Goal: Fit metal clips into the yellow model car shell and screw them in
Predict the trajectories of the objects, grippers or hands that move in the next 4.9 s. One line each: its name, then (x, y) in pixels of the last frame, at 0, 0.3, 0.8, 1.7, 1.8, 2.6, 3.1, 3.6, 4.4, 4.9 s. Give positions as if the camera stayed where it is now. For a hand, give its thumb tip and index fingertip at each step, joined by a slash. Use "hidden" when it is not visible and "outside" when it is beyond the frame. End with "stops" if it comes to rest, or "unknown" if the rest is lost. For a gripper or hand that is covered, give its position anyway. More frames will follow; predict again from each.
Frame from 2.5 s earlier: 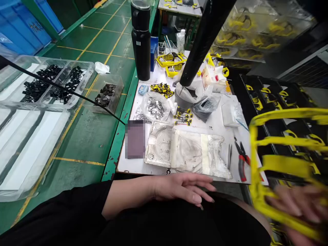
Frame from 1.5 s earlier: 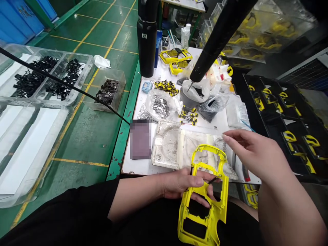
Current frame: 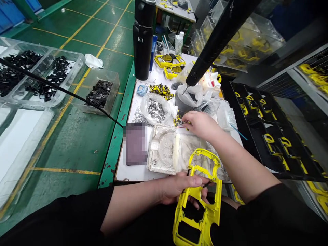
yellow model car shell: (198, 200) (198, 201) (199, 201) (200, 200) (200, 200) (202, 202) (204, 202) (205, 203) (225, 224) (236, 240)
metal clip with yellow and black ends: hidden hidden (180, 126) (214, 137) (223, 142) (219, 178) (223, 181) (226, 174) (241, 184) (251, 191)
left hand: (203, 182)/(213, 185) (204, 183)/(213, 185) (204, 184)/(211, 185) (205, 183)/(212, 186) (206, 183)/(213, 187) (204, 185)/(212, 191) (205, 184)/(217, 193) (205, 183)/(218, 193) (215, 183)/(224, 194) (234, 191)/(235, 194)
right hand: (185, 123)/(182, 122) (183, 125)/(181, 127) (183, 128)/(180, 129) (214, 137)/(212, 131) (222, 143)/(222, 136) (223, 177)/(230, 178) (228, 178)/(227, 178) (230, 176)/(230, 177) (250, 192)/(243, 191) (258, 200)/(245, 198)

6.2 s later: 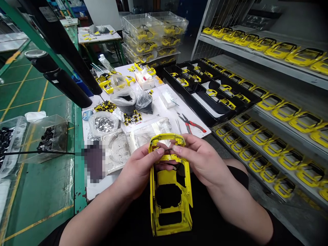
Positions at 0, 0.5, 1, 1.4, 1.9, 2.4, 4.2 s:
yellow model car shell: (170, 183) (170, 183) (168, 182) (166, 182) (166, 183) (167, 181) (162, 186)
metal clip with yellow and black ends: (166, 149) (167, 150) (164, 149) (162, 150) (162, 150) (162, 148) (156, 152)
left hand: (168, 149)/(171, 148) (168, 147)/(171, 147) (163, 145)/(163, 143) (160, 149)/(157, 144) (159, 150)/(156, 146) (156, 149)/(156, 143) (153, 153)/(157, 147)
right hand: (172, 146)/(170, 142) (174, 147)/(176, 138) (171, 148)/(170, 139) (171, 149)/(170, 140) (170, 147)/(170, 141) (170, 147)/(171, 139) (129, 100)/(131, 101)

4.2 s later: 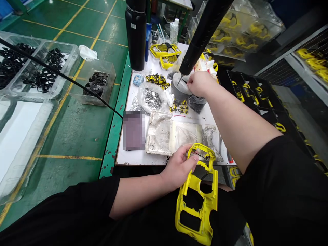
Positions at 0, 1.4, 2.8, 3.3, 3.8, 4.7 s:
yellow model car shell: (198, 192) (197, 192) (198, 191) (200, 186) stops
black electric screwdriver: (204, 31) (186, 23) (202, 20) (303, 114) (318, 126) (289, 130)
left hand: (203, 157)/(200, 150) (206, 159)/(200, 149) (207, 159)/(201, 150) (206, 159)/(201, 149) (207, 159)/(202, 150) (209, 159)/(203, 150)
right hand: (185, 85)/(186, 87) (158, 93)/(159, 83) outside (303, 108)/(277, 98) (297, 136)/(265, 119) (262, 139)/(244, 128)

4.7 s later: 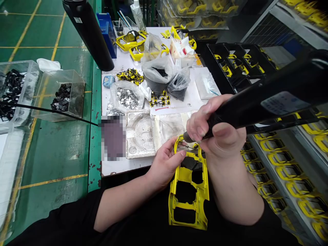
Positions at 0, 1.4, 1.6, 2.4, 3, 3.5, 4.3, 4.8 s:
yellow model car shell: (189, 182) (189, 181) (190, 181) (187, 182) (188, 182) (193, 185) (200, 189) (203, 192)
metal clip with yellow and black ends: (189, 147) (188, 146) (188, 146) (185, 146) (186, 146) (191, 147) (199, 146) (201, 147)
black electric screwdriver: hidden (257, 85) (257, 85) (237, 98) (244, 94) hidden hidden hidden
left hand: (191, 151)/(188, 141) (192, 150)/(188, 139) (191, 150)/(188, 139) (190, 151)/(187, 140) (190, 151)/(188, 140) (191, 152)/(187, 141) (201, 161)/(197, 143) (210, 164)/(203, 139)
right hand: (221, 124)/(209, 113) (216, 99)/(205, 107) (213, 102)/(209, 97) (213, 104)/(209, 101) (207, 101)/(210, 110) (209, 99)/(204, 90) (211, 184)/(196, 164) (211, 188)/(195, 165)

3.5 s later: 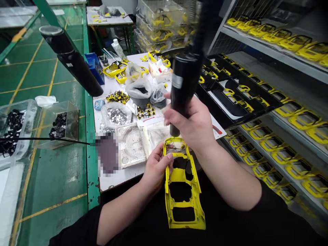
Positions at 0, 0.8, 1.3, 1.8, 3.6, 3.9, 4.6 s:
yellow model car shell: (182, 181) (187, 183) (188, 184) (185, 183) (172, 171) stops
metal clip with yellow and black ends: (175, 148) (180, 145) (181, 146) (178, 145) (168, 145) stops
black electric screwdriver: (183, 85) (151, 48) stops
left hand: (174, 152)/(173, 144) (181, 158)/(181, 144) (186, 158)/(184, 139) (180, 156)/(183, 142) (166, 155)/(177, 145) stops
right hand: (161, 110)/(165, 103) (193, 175)/(182, 163) (193, 179)/(182, 163) (189, 177)/(180, 162) (140, 95)/(145, 94) (144, 93)/(144, 93) (142, 94)/(141, 94)

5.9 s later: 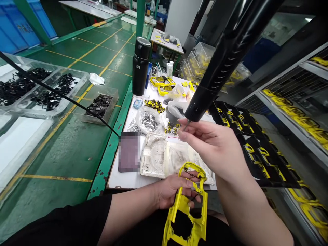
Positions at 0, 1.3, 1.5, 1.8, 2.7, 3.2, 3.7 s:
black electric screwdriver: (228, 55) (307, 168) (296, 179) (291, 175) (287, 177) (290, 178) (283, 169)
right hand: (177, 133)/(177, 125) (277, 165)/(264, 147) (273, 174)/(257, 155) (266, 171)/(256, 154) (251, 171)/(248, 159) (249, 168)/(248, 165) (243, 159)/(244, 159)

